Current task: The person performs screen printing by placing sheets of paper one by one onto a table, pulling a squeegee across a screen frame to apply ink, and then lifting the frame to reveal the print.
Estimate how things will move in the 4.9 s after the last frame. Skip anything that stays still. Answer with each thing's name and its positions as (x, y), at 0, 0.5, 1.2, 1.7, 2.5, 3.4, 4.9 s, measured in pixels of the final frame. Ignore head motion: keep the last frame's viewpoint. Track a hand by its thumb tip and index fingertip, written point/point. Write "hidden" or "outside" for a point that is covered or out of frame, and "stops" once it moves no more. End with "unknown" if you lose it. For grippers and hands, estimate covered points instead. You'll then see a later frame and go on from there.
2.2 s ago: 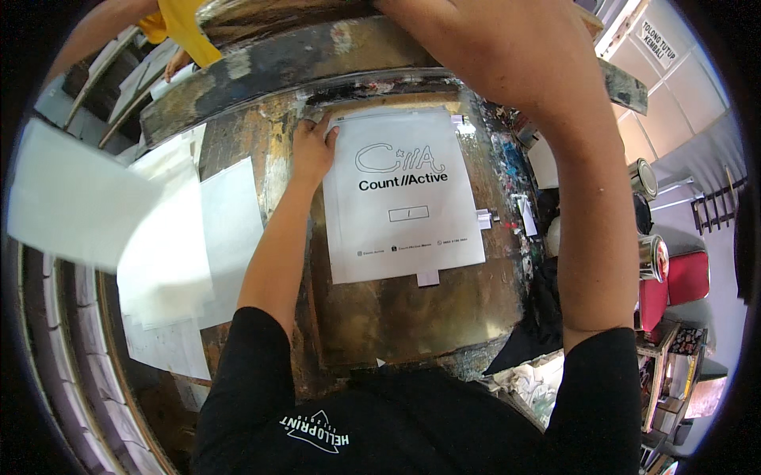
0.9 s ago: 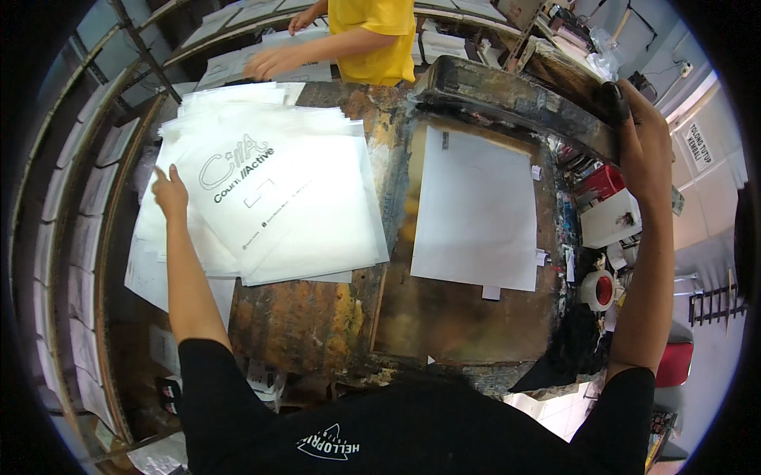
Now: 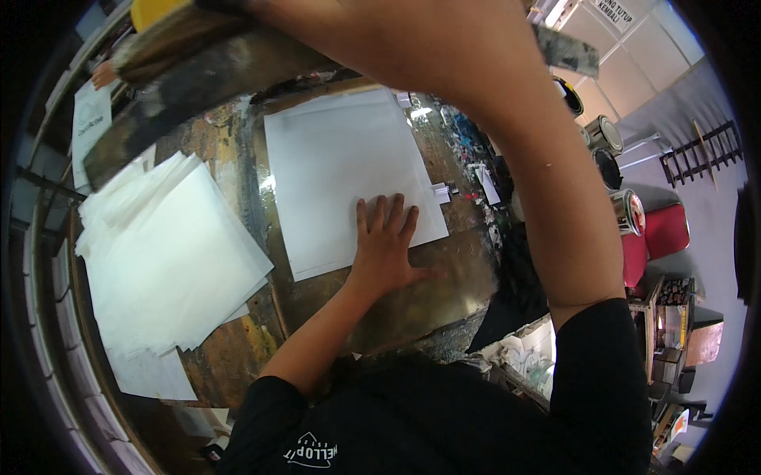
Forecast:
wooden screen printing frame: (274, 65) (291, 46) (346, 174) (350, 184) (355, 179) (266, 73) (290, 92)
wooden squeegee: (226, 24) (204, 9) (364, 204) (332, 93) (382, 250) (283, 8) (302, 26)
white sheet: (351, 180) (353, 180) hidden hidden hidden (379, 153) (160, 261)
left hand: (441, 276)/(411, 208) (439, 283)/(424, 215) (308, 305)/(252, 258) (329, 326)/(267, 282) (321, 311)/(268, 274) (277, 130)/(273, 130) (256, 236)/(248, 239)
right hand: outside/(369, 21) outside/(358, 3) (388, 208)/(367, 177) (346, 98)/(331, 83) (389, 243)/(378, 234) outside/(369, 7) (306, 17)/outside

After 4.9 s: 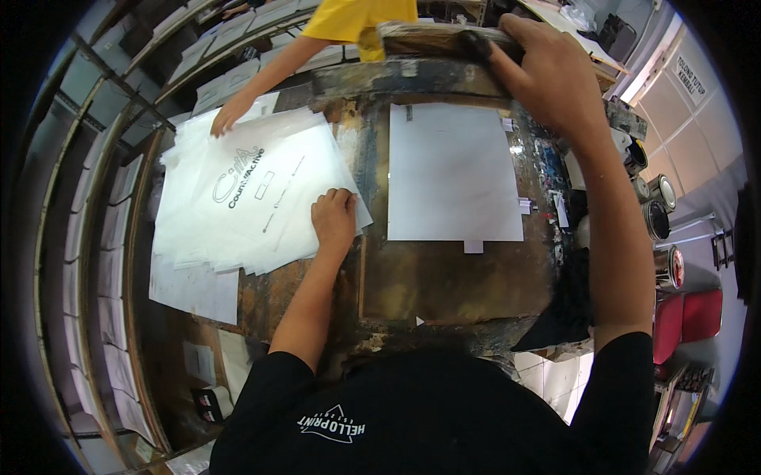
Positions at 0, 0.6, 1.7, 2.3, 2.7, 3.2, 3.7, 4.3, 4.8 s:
wooden screen printing frame: (458, 81) (464, 53) (461, 75) (453, 166) (448, 176) (455, 168) (459, 137) (459, 30) (442, 57)
wooden squeegee: (476, 43) (460, 23) (465, 42) (469, 234) (459, 150) (461, 120) (487, 133) outside (477, 24)
white sheet: (327, 202) (324, 184) (466, 175) (466, 175) (466, 175) (466, 175) (466, 175) (455, 180) (311, 190)
left hand: (358, 198)/(349, 198) (402, 254)/(379, 209) (458, 196)/(426, 148) (405, 278)/(361, 232) (402, 289)/(359, 238) (401, 282)/(357, 229) (368, 186)/(321, 151) (408, 118)/(403, 114) (226, 196)/(224, 198)
right hand: (484, 39)/(502, 21) (485, 10)/(517, 49) (470, 46)/(499, 47) (481, 246)/(475, 222) (472, 153)/(463, 141) (474, 139)/(463, 109) (493, 155)/(508, 124) outside/(516, 28) (485, 17)/(514, 31)

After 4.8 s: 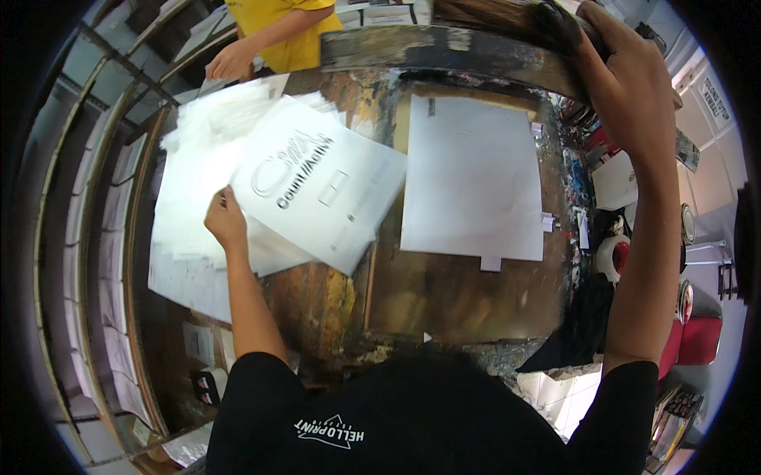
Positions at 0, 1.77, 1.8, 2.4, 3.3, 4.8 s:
wooden screen printing frame: (487, 57) (487, 151) (490, 158) (472, 174) (480, 180) (476, 39)
wooden squeegee: (535, 24) (515, 119) (514, 132) (481, 91) (486, 253) (524, 3)
white sheet: (319, 184) (237, 67) (237, 67) hidden hidden hidden
white sheet: hidden (501, 245) (501, 245) hidden hidden (398, 173)
left hand: (227, 187)/(225, 189) (437, 207)/(401, 158) (426, 222)/(390, 170) (408, 300)/(368, 243) (403, 289)/(371, 240) (306, 144)/(306, 149)
right hand: (550, 19)/(575, 40) (535, 143)/(545, 110) (531, 164)/(535, 124) (491, 105)/(485, 83) (496, 251)/(489, 236) outside/(572, 34)

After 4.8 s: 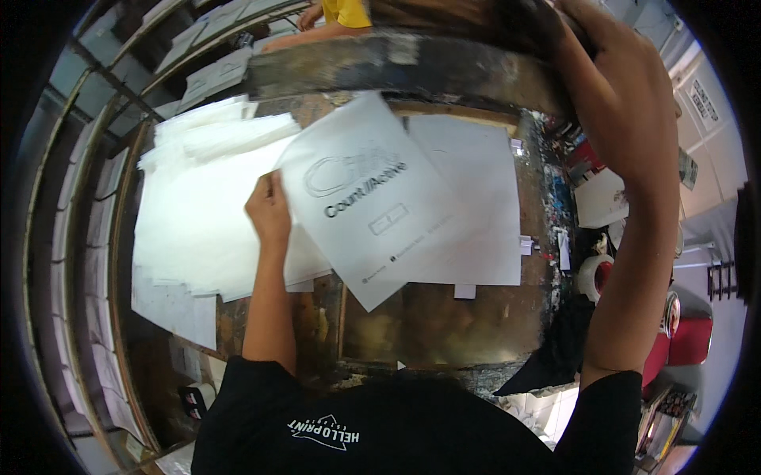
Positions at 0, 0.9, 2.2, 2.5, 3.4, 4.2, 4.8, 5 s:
wooden screen printing frame: (440, 65) (463, 130) (480, 106) (454, 197) (448, 205) (475, 206) (485, 61) (458, 48)
wooden squeegee: (499, 18) (508, 87) (431, 47) (489, 170) (460, 163) (492, 250) (523, 16) (523, 28)
white sheet: (369, 199) (210, 212) hidden hidden hidden hidden hidden hidden
white sheet: hidden (275, 224) (457, 211) (458, 277) (458, 277) (458, 277) (451, 203) (451, 196)
left hand: (275, 170)/(276, 174) (309, 224)/(303, 228) (498, 322)/(507, 265) (371, 257)/(314, 187) (383, 328)/(340, 269) (363, 276)/(314, 223) (402, 134)/(397, 127) (382, 129)/(377, 132)
right hand: outside/(556, 52) (522, 84)/(548, 62) (498, 4)/(556, 87) (493, 196)/(513, 151) (472, 168)/(465, 154) (488, 266)/(510, 233) outside/(579, 40) outside/(565, 29)

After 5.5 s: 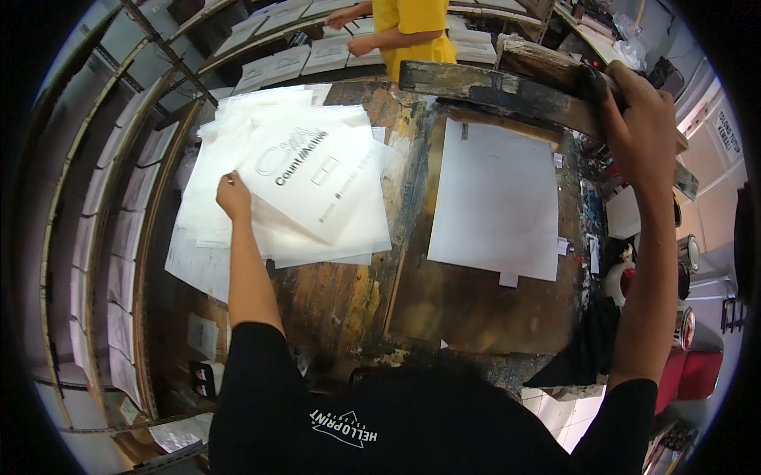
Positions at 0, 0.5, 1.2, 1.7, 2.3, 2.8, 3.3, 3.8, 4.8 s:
wooden screen printing frame: (523, 95) (524, 114) (572, 103) (569, 110) (516, 192) (499, 200) (497, 201) (511, 200) (537, 90)
wooden squeegee: (571, 71) (576, 91) (559, 62) (544, 153) (528, 208) (510, 122) (509, 162) (508, 255) (561, 58)
white sheet: (309, 170) (286, 173) hidden hidden hidden hidden hidden hidden hidden
white sheet: hidden (343, 198) (490, 202) (496, 206) hidden hidden hidden hidden (495, 209)
left hand: (236, 167)/(233, 173) (369, 213)/(357, 217) (522, 311)/(521, 249) (537, 325)/(545, 263) (442, 271)/(412, 218) (432, 312)/(395, 247) (430, 306)/(399, 249) (429, 292)/(399, 241) (456, 139)/(452, 133)
right hand: (597, 86)/(609, 66) (591, 96)/(605, 70) (580, 58)/(614, 117) (584, 50)/(617, 111) (542, 226)/(539, 188) (517, 132)/(514, 114) (515, 172)/(513, 154) (512, 268)/(514, 250) (563, 4)/(601, 75)

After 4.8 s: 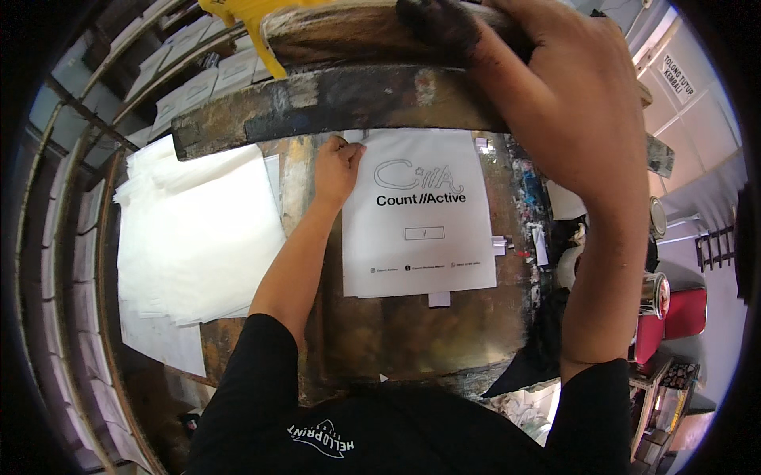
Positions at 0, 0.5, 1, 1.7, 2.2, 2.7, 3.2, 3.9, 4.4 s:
wooden screen printing frame: (392, 101) (388, 118) (395, 134) (379, 152) (390, 143) (444, 157) (455, 130) (432, 214) (423, 212)
wooden squeegee: (428, 36) (460, 68) (473, 92) (453, 94) (442, 91) (478, 96) (403, 68) (441, 206) (432, 277)
white sheet: (419, 214) (246, 216) (176, 240) (176, 240) hidden hidden hidden hidden hidden
white sheet: hidden hidden (234, 235) (212, 235) (228, 236) (421, 217) (422, 215) (427, 302) hidden
left hand: (359, 147)/(354, 141) (162, 222)/(162, 225) (294, 265)/(278, 241) (265, 256)/(260, 242) (262, 241)/(260, 230) (475, 306)/(458, 240) (484, 318)/(472, 253) (323, 287)/(275, 228) (361, 333)/(315, 283)
right hand: outside/(509, 45) (467, 71)/(512, 53) (477, 110)/(509, 83) (468, 108)/(499, 63) (443, 95)/(481, 55) (444, 67)/(501, 116) (461, 13)/(534, 122) (441, 222)/(459, 184) (447, 277)/(436, 266)

